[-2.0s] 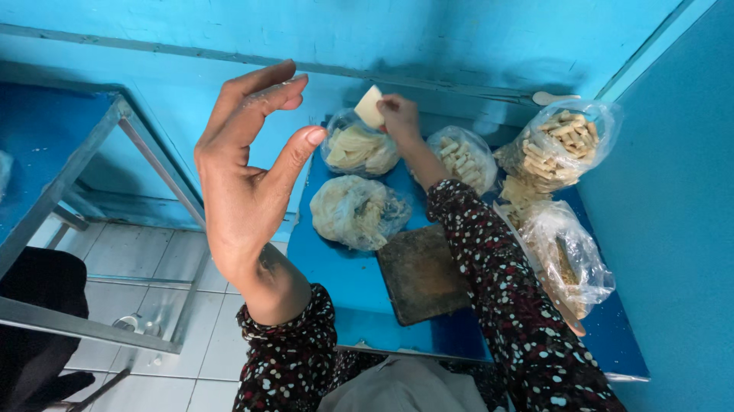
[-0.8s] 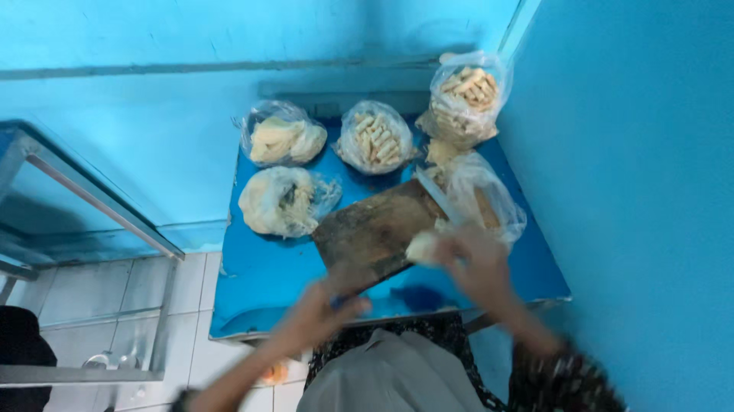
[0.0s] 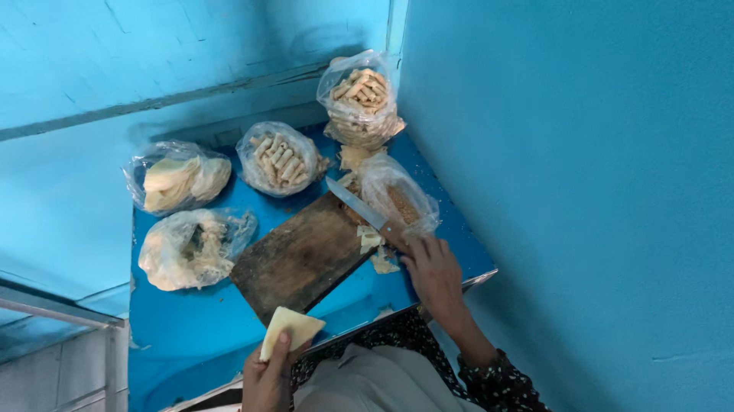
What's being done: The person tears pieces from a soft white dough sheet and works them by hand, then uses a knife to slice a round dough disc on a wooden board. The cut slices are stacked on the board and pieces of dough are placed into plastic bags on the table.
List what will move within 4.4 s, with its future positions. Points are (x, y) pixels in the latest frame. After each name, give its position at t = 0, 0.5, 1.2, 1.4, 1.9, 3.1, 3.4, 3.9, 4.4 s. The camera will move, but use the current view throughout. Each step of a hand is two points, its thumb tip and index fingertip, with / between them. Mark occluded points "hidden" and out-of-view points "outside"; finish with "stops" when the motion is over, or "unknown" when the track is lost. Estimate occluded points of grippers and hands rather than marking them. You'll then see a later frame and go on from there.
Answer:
stack of pale dough sheets: (289, 332) (290, 334) (304, 296) (316, 280) (306, 288) (306, 299) (231, 324) (253, 315) (261, 325)
knife with wooden handle: (377, 222) (449, 232) (446, 238) stops
thin triangular dough sheet: hidden hidden hidden hidden hidden (295, 273) (306, 234) (198, 277) (198, 277)
left hand: (283, 334)/(296, 326) (286, 337)/(296, 329) (293, 306)/(310, 295) (296, 290)/(320, 282) (292, 301)/(319, 292) (302, 301)/(315, 299) (224, 333)/(243, 313) (223, 333)/(258, 305) (234, 334)/(266, 310)
right hand: (404, 260)/(406, 235) (469, 257)/(463, 238) (448, 234)/(454, 222) (350, 305)/(342, 294) (320, 294)/(315, 283) (353, 260)/(344, 264) (363, 223)/(360, 222) (308, 293)/(303, 276) (337, 293)/(325, 257)

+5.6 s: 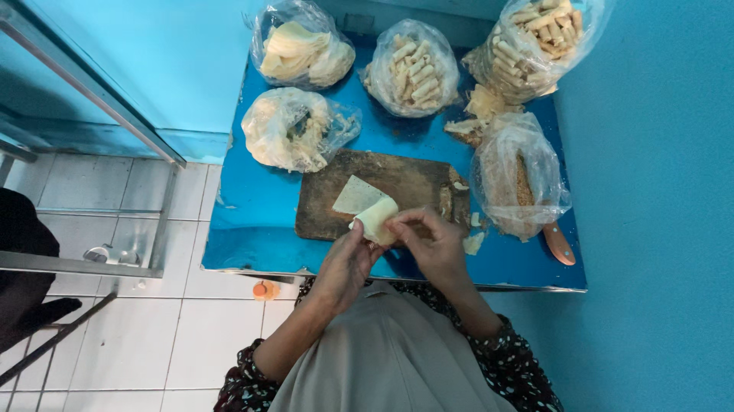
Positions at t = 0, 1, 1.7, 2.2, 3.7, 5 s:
stack of pale dough sheets: (376, 220) (370, 221) (368, 222) (265, 212) (291, 224) (356, 221)
thin triangular dough sheet: hidden hidden (399, 217) (361, 210) (357, 196) (357, 196)
left hand: (354, 221)/(384, 215) (371, 235)/(387, 224) (351, 223)/(379, 219) (263, 217)/(255, 191) (293, 226)/(283, 196) (351, 235)/(333, 198)
right hand: (391, 230)/(392, 220) (392, 232)/(390, 226) (413, 216)/(412, 210) (378, 222)/(375, 213) (369, 168)/(359, 152) (377, 222)/(372, 218)

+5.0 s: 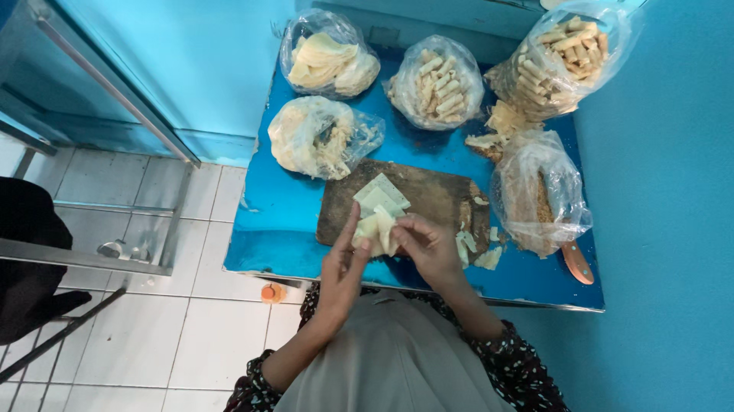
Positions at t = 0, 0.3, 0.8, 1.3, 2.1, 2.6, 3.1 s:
stack of pale dough sheets: (375, 231) (380, 238) (307, 221) (329, 227) (291, 215) (282, 216) (282, 216)
thin triangular dough sheet: hidden hidden (391, 219) (377, 224) stops
left hand: (371, 244)/(354, 207) (371, 240)/(364, 209) (298, 221)/(287, 193) (305, 226)/(313, 200) (280, 218)/(273, 176) (316, 233)/(308, 211) (302, 241)/(296, 224)
right hand: (396, 233)/(390, 229) (393, 239)/(390, 232) (402, 231)/(395, 219) (382, 242)/(383, 221) (472, 199)/(462, 176) (345, 134)/(332, 122) (339, 135)/(321, 139)

